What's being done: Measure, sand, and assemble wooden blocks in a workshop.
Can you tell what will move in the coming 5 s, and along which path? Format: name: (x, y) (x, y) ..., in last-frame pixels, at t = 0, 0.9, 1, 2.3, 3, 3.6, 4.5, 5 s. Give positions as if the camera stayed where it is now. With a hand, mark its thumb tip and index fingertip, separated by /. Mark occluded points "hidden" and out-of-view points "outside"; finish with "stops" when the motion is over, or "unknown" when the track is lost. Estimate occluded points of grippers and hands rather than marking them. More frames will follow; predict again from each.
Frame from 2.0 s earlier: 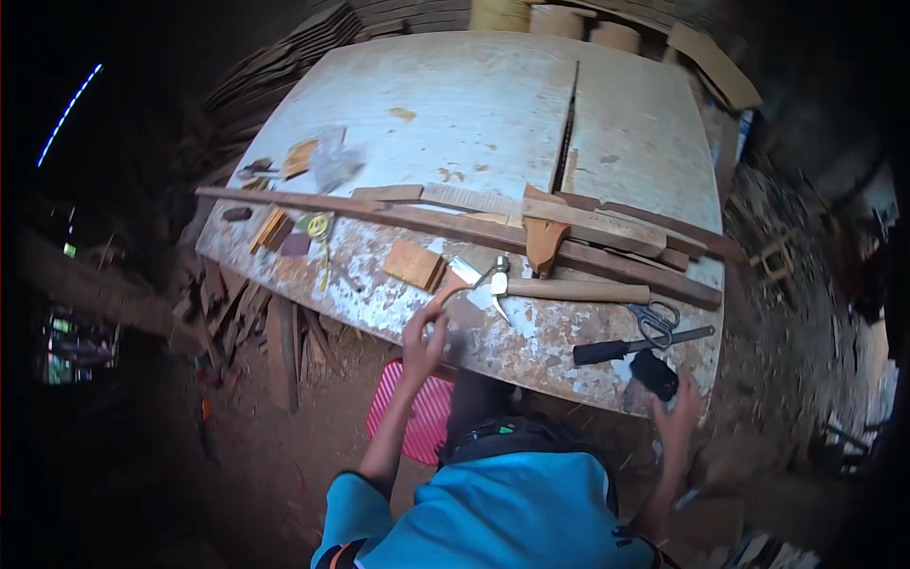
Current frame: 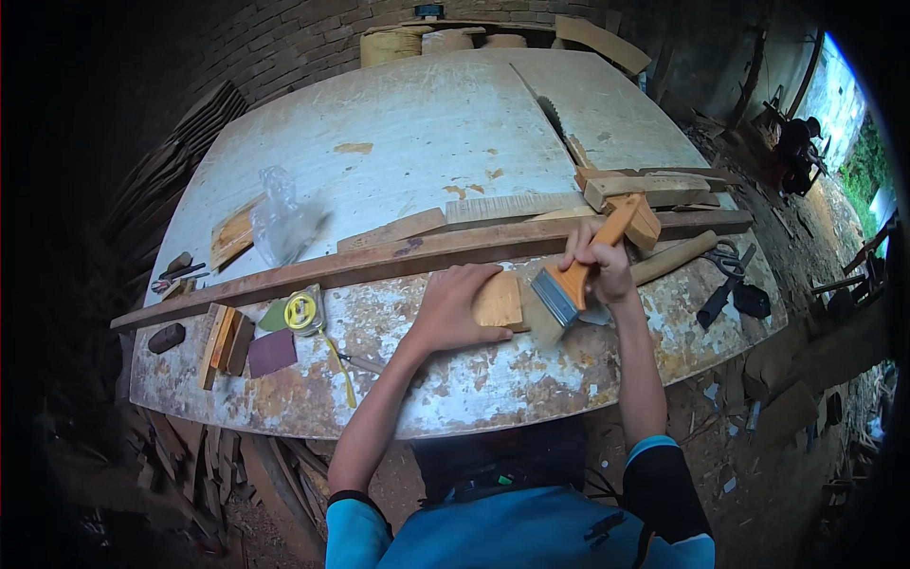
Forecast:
orange-handled paintbrush: (574, 279) (558, 270) (569, 285) (472, 246) (422, 287) (427, 309) (461, 342) (460, 317)
nailed wooden block: (498, 302) (486, 296) (487, 296) (416, 247) (367, 273) (404, 271) (421, 285) (432, 277)
left hand: (505, 336)/(496, 268) (502, 331)/(485, 263) (503, 331)/(488, 263) (444, 284)/(395, 233) (327, 255)/(373, 235) (358, 258)/(376, 258) (373, 257)/(382, 256) (382, 252)/(391, 253)
right hand: (575, 255)/(573, 259) (605, 226)/(600, 241) (606, 234)/(598, 250) (473, 273)/(466, 250) (446, 318)/(439, 303) (439, 356)/(418, 342) (472, 367)/(446, 360) (471, 371)/(440, 364)

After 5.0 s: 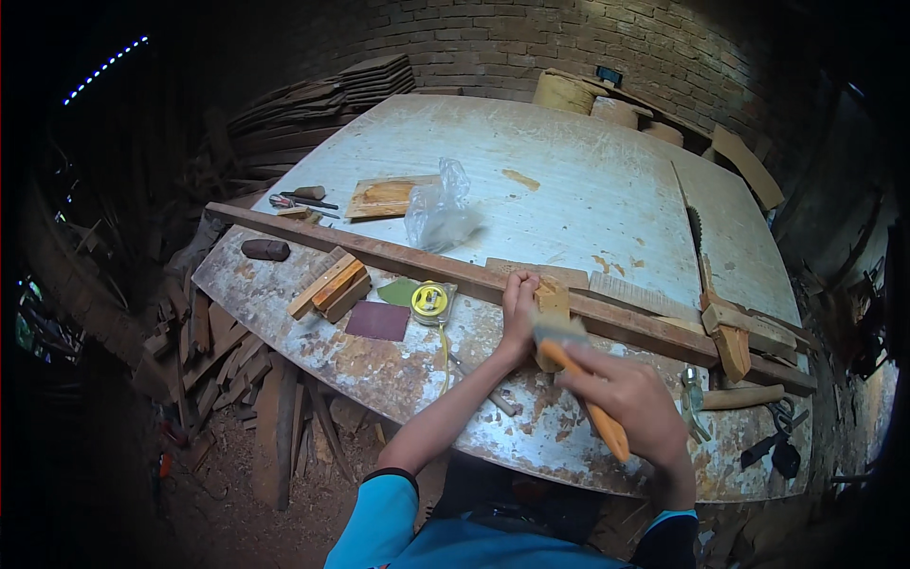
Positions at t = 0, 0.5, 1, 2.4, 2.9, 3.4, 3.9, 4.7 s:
orange-handled paintbrush: (572, 363) (574, 395) (571, 408) (635, 313) (611, 334) (648, 310) (628, 335) (602, 345)
nailed wooden block: (552, 319) (555, 328) (560, 327) (583, 338) (590, 326) (600, 334) (584, 330) (586, 322)
left hand: (529, 277)/(535, 282) (532, 277)/(540, 281) (537, 277)/(545, 282) (589, 324)/(578, 304) (603, 352)/(587, 300) (602, 356)/(593, 309) (600, 352)/(590, 303) (603, 350)/(581, 299)
right hand: (586, 408)/(566, 391) (592, 413)/(571, 392) (588, 417)/(571, 407) (650, 313)/(650, 310) (626, 333)/(627, 327) (664, 307)/(670, 305) (632, 332)/(634, 328) (625, 346)/(630, 343)

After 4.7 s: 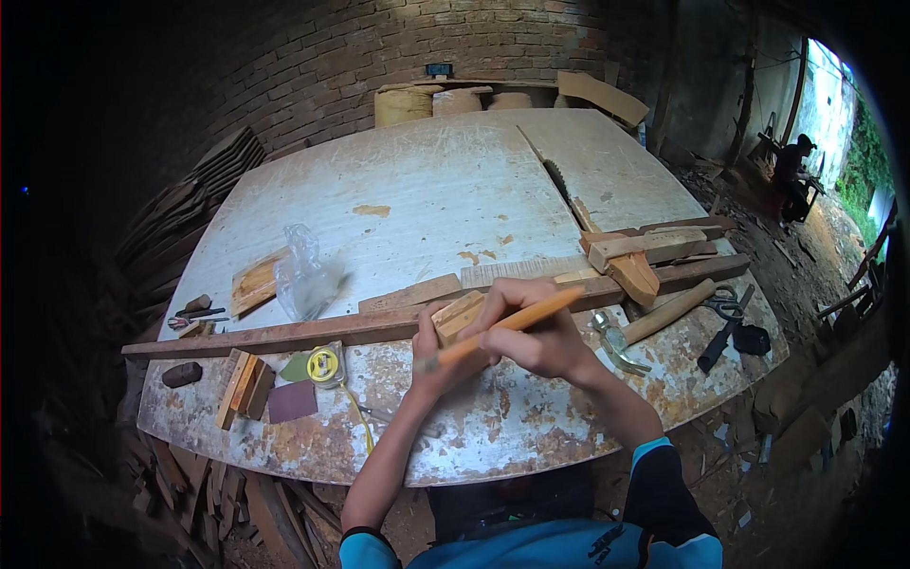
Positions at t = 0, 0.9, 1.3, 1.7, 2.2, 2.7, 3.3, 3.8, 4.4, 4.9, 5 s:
orange-handled paintbrush: (476, 341) (497, 333) (500, 306) (513, 346) (609, 331) (561, 367) stops
nailed wooden block: (461, 323) (469, 328) (467, 336) (474, 332) (475, 337) (472, 336) (475, 333) (439, 319) (446, 347) (441, 344) (439, 344)
maroon sandpaper with green backing: (293, 401) (293, 401) (293, 401) (293, 401) (293, 401) (293, 401) (308, 440) (501, 306) (451, 316) (456, 332) (442, 330)
left hand: (489, 342)/(448, 304) (492, 345)/(460, 308) (463, 347)/(453, 291) (477, 359)/(461, 289) (491, 367)/(458, 283) (486, 367)/(453, 291) (485, 359)/(450, 291) (459, 349)/(403, 283) (472, 369)/(434, 308) (473, 364)/(419, 308) (473, 363)/(410, 309)
right hand: (483, 338)/(488, 334) (507, 324)/(511, 323) (509, 297)/(508, 299) (525, 350)/(525, 343) (650, 348)/(653, 343) (359, 472)/(338, 455) (315, 455)/(300, 415) (480, 322)/(491, 311) (455, 337)/(421, 287) (454, 315)/(421, 287) (449, 328)/(411, 293)

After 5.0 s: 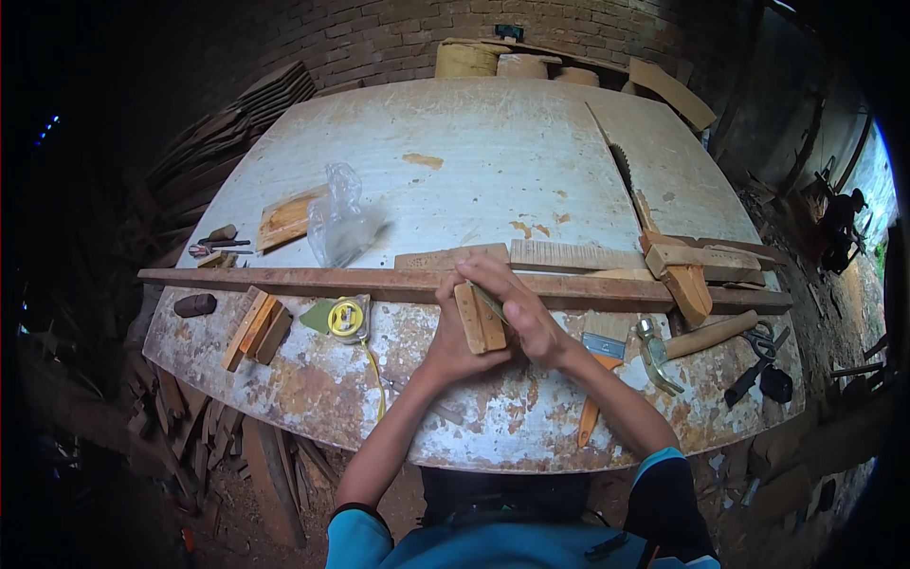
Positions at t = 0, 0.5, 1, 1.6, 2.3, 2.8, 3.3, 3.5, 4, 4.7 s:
nailed wooden block: (481, 317) (485, 310) (475, 308) (475, 347) (480, 314) (470, 344) (484, 320) (484, 315) (485, 317) (473, 293)
maroon sandpaper with green backing: (492, 306) (491, 305) (490, 305) (473, 332) (497, 280) (466, 329) (498, 318) (511, 314) (535, 274) (514, 294)
left hand: (513, 344)/(458, 274) (510, 336)/(467, 276) (510, 322)/(466, 259) (462, 307)/(458, 254) (460, 297)/(471, 251) (444, 289)/(471, 259) (469, 283)/(496, 265) (468, 285)/(492, 271) (468, 283)/(489, 262) (503, 317)/(458, 255)
right hand: (502, 307)/(464, 258) (504, 297)/(465, 262) (490, 318)/(455, 268) (480, 343)/(447, 277) (485, 308)/(471, 237) (467, 333)/(439, 273) (477, 315)/(461, 259) (473, 311)/(464, 249) (505, 285)/(498, 234) (499, 274)/(469, 254)

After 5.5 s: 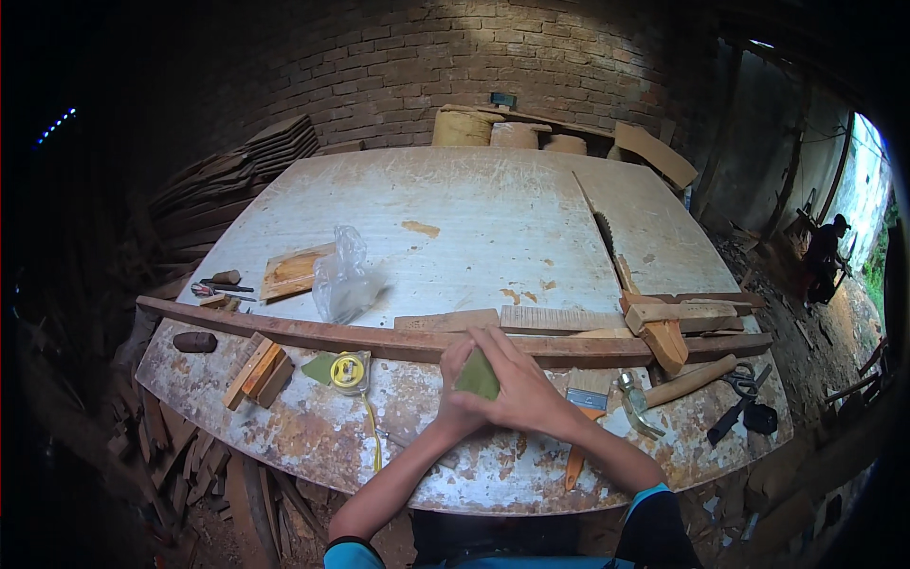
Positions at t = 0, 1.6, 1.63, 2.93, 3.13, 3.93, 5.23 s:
nailed wooden block: hidden hidden hidden (484, 434) (480, 412) (484, 412) (471, 417)
maroon sandpaper with green backing: (478, 376) (470, 361) (468, 363) (478, 402) (477, 388) (480, 386) (471, 375)
left hand: (507, 382)/(478, 342) (442, 345)/(455, 349) (443, 344)/(455, 349) (459, 366)/(476, 372) (452, 361)/(470, 372) (456, 359)/(471, 371) (437, 354)/(461, 357)
right hand: (452, 398)/(475, 328) (449, 389)/(457, 331) (450, 386)/(457, 332) (456, 406)/(468, 349) (454, 409)/(469, 359) (454, 402)/(480, 335) (443, 398)/(448, 352)

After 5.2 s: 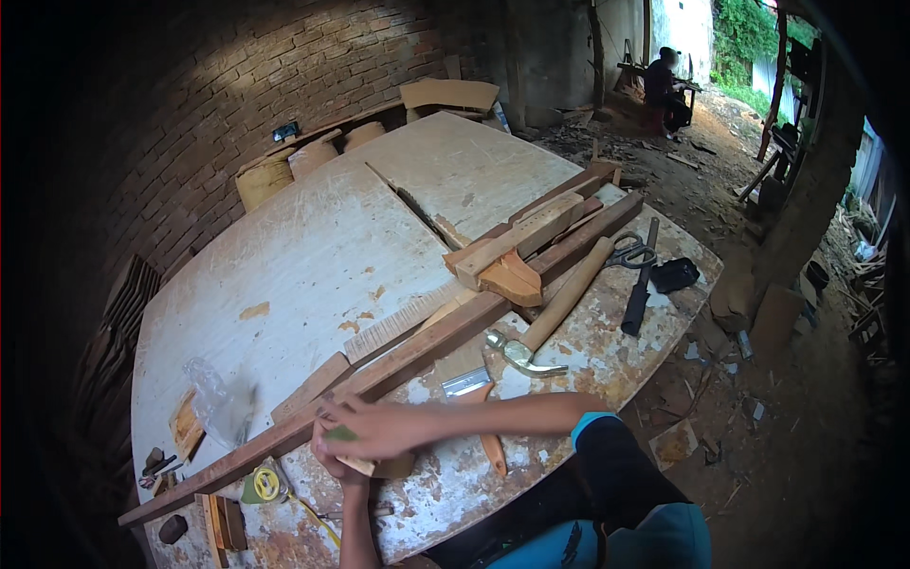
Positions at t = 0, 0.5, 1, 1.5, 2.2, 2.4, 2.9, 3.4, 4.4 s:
maroon sandpaper with green backing: (341, 434) (341, 433) (345, 443) (351, 471) (362, 482) (366, 495) (383, 475) (390, 502) (394, 517)
right hand: (327, 472)/(315, 424) (329, 476)/(309, 424) (330, 471)/(310, 419) (349, 495)/(295, 437) (363, 501)/(298, 468) (362, 521)/(301, 482) (348, 504)/(295, 466) (345, 492)/(315, 466) (379, 517)/(310, 480)

